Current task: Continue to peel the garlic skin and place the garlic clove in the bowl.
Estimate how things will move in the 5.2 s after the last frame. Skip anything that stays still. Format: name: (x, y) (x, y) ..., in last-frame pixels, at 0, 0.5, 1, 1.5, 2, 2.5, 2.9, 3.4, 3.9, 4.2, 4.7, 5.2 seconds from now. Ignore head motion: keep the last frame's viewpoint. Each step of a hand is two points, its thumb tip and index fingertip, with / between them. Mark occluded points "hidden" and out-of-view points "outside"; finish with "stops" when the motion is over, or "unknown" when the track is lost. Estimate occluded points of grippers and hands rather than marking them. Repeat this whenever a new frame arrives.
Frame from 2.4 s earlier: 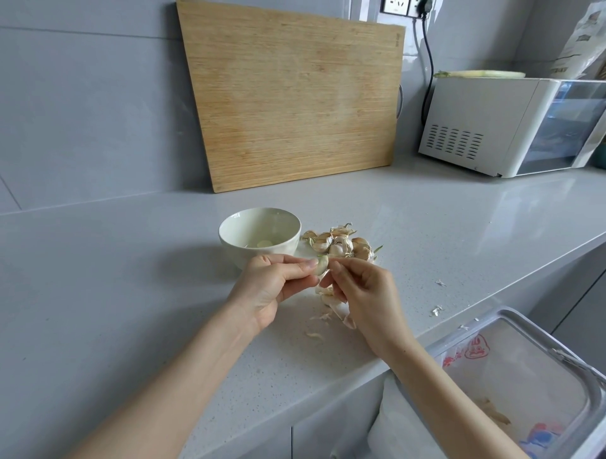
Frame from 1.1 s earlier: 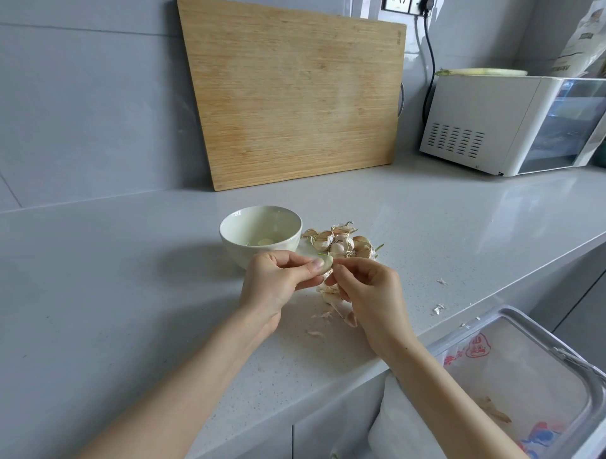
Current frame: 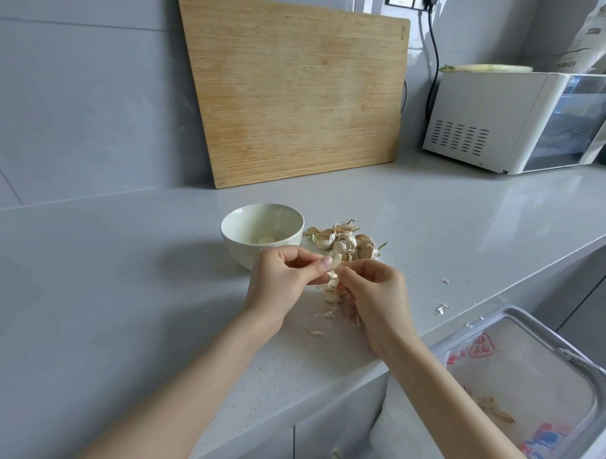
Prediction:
garlic clove: (333, 260) (327, 259) (326, 263) (325, 260) (331, 260) (331, 266) (338, 257) (322, 256) (321, 255) (324, 248) (328, 252) (313, 249)
left hand: (331, 261)/(327, 261) (326, 260)/(324, 265) (324, 264)/(320, 266) (323, 256)/(325, 261) (332, 254)/(343, 276) (329, 256)/(322, 282) (333, 251)/(328, 285) (315, 247)/(333, 268) (314, 241)/(311, 262) (312, 230)/(315, 262) (320, 236)/(315, 271) (310, 242)/(308, 264)
right hand: (337, 269)/(334, 278) (336, 257)/(326, 267) (335, 255)/(327, 276) (329, 256)/(315, 257) (334, 256)/(318, 263) (332, 265)/(326, 274) (339, 250)/(335, 269) (328, 245)/(326, 268) (322, 261)/(317, 264) (330, 259)/(318, 264) (328, 261)/(322, 270) (334, 263)/(334, 284)

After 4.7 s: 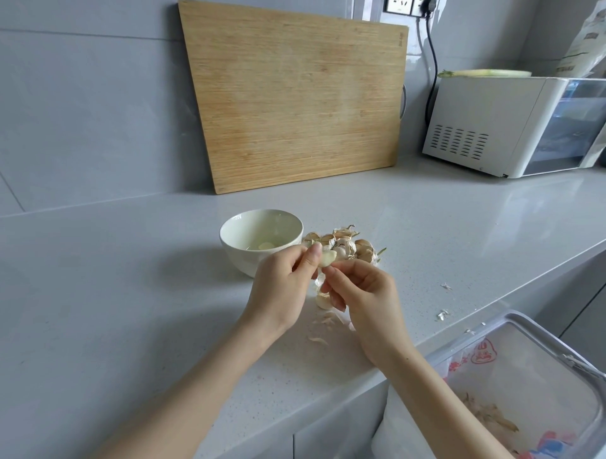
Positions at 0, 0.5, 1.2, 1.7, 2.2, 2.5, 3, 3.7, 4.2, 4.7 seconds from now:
garlic clove: (327, 257) (312, 255) (283, 220) (266, 241) hidden hidden hidden hidden hidden hidden
garlic clove: hidden hidden hidden hidden (341, 286) (331, 274) (329, 268) (323, 277) (320, 281) (319, 275)
left hand: (318, 241)/(314, 277) (309, 248)/(306, 271) (279, 222)/(285, 215) (266, 230)/(266, 215) (333, 301)/(345, 286) (326, 270)/(332, 268) (323, 263)/(334, 268) (325, 269)/(330, 273) (319, 275)/(323, 281) (310, 267)/(312, 276)
right hand: (327, 267)/(321, 276) (333, 268)/(333, 290) (351, 283)/(356, 275) (350, 273)/(344, 282) (347, 274)/(349, 293) (352, 279)/(329, 262) (331, 265)/(327, 271) (321, 267)/(327, 278) (320, 277)/(335, 289) (337, 271)/(352, 293)

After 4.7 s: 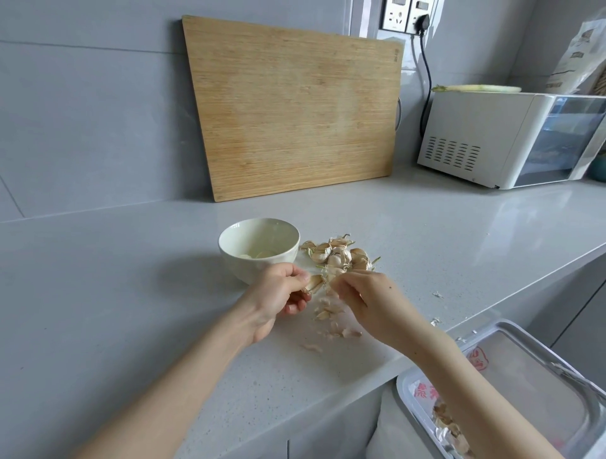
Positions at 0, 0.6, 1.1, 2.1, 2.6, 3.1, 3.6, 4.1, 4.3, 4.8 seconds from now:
garlic clove: (314, 283) (316, 280) (320, 276) (344, 290) (331, 288) (327, 282) (328, 276) (329, 273) (325, 272) (330, 277)
left hand: (306, 275)/(308, 284) (320, 274)/(314, 280) (314, 265)/(320, 276) (344, 280)/(345, 296) (329, 277)/(325, 291) (321, 277)/(323, 286) (324, 273)/(315, 276) (329, 267)/(329, 264) (327, 261)/(332, 268) (332, 278)/(340, 276)
right hand: (332, 279)/(346, 301) (321, 270)/(334, 291) (345, 265)/(353, 293) (423, 303)/(432, 328) (343, 292)/(355, 314) (333, 277)/(329, 291) (333, 274)/(322, 285) (343, 270)/(344, 291) (334, 270)/(332, 283) (354, 263)/(347, 272)

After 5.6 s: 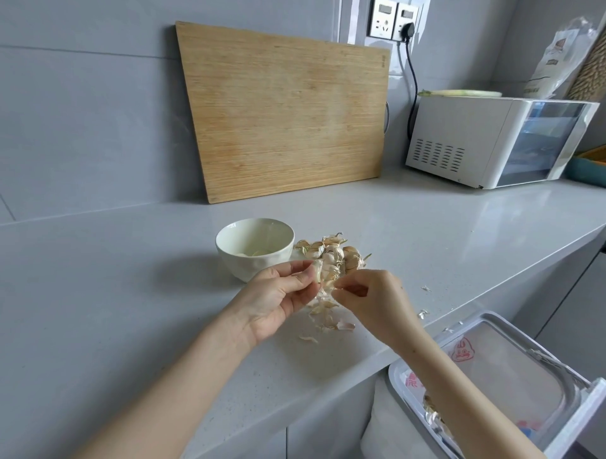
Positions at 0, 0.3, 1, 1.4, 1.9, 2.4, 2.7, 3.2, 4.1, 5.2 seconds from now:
left hand: (318, 272)/(322, 266) (319, 272)/(321, 266) (325, 281)/(333, 277) (318, 280)/(330, 279) (323, 282)/(323, 282) (314, 265)/(323, 262) (314, 268)/(310, 273) (314, 272)/(307, 273) (311, 269)/(314, 264) (325, 283)/(329, 264)
right hand: (336, 288)/(334, 294) (321, 275)/(317, 289) (347, 270)/(349, 280) (345, 280)/(347, 296) (321, 268)/(324, 281) (335, 277)/(339, 284) (332, 280)/(322, 281) (325, 280)/(320, 289) (351, 280)/(354, 292) (328, 269)/(324, 279)

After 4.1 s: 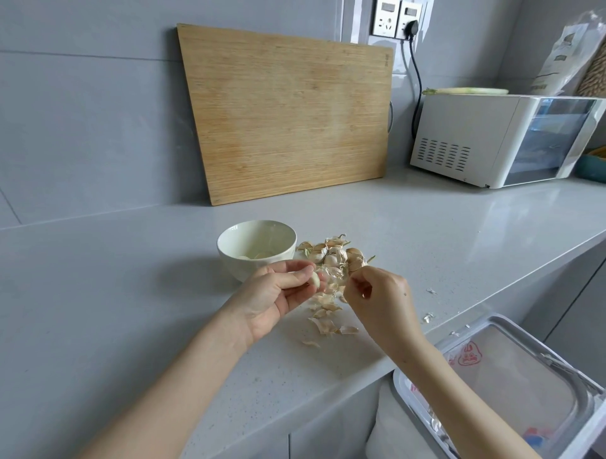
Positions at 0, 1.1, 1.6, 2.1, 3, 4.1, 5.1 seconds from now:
garlic clove: (314, 279) (321, 282) (317, 279) (318, 277) (320, 277) (298, 236) hidden
left hand: (314, 272)/(316, 267) (327, 286)/(331, 266) (317, 278)/(329, 265) (324, 278)/(330, 267) (320, 273)/(326, 268) (298, 236)/(297, 228) (279, 226)/(287, 225)
right hand: (355, 283)/(357, 295) (331, 272)/(327, 282) (349, 277)/(348, 278) (327, 272)/(322, 284) (332, 269)/(329, 283) (384, 285)/(354, 286) (381, 278)/(376, 272)

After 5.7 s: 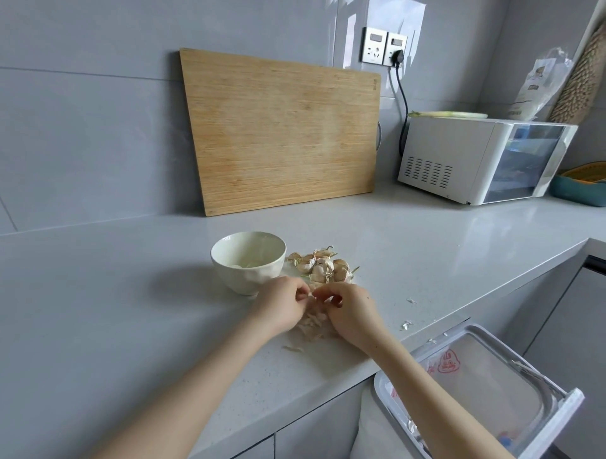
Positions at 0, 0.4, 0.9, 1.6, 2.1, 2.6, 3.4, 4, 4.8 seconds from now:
garlic clove: hidden (323, 285) (311, 285) (326, 285) (325, 281) (321, 281) (320, 281) (320, 278) (311, 280)
left hand: (309, 293)/(310, 292) (319, 293)/(321, 292) (312, 284)/(310, 278) (322, 285)/(322, 281) (321, 282)/(324, 281) (313, 280)/(318, 277) (317, 266)/(308, 289) (321, 267)/(327, 272) (310, 271)/(310, 277)
right hand: (329, 302)/(311, 296) (351, 301)/(332, 297) (322, 291)/(317, 292) (326, 279)/(325, 292) (335, 276)/(333, 292) (334, 288)/(326, 277) (324, 279)/(316, 285) (325, 280)/(314, 280) (319, 281)/(309, 282)

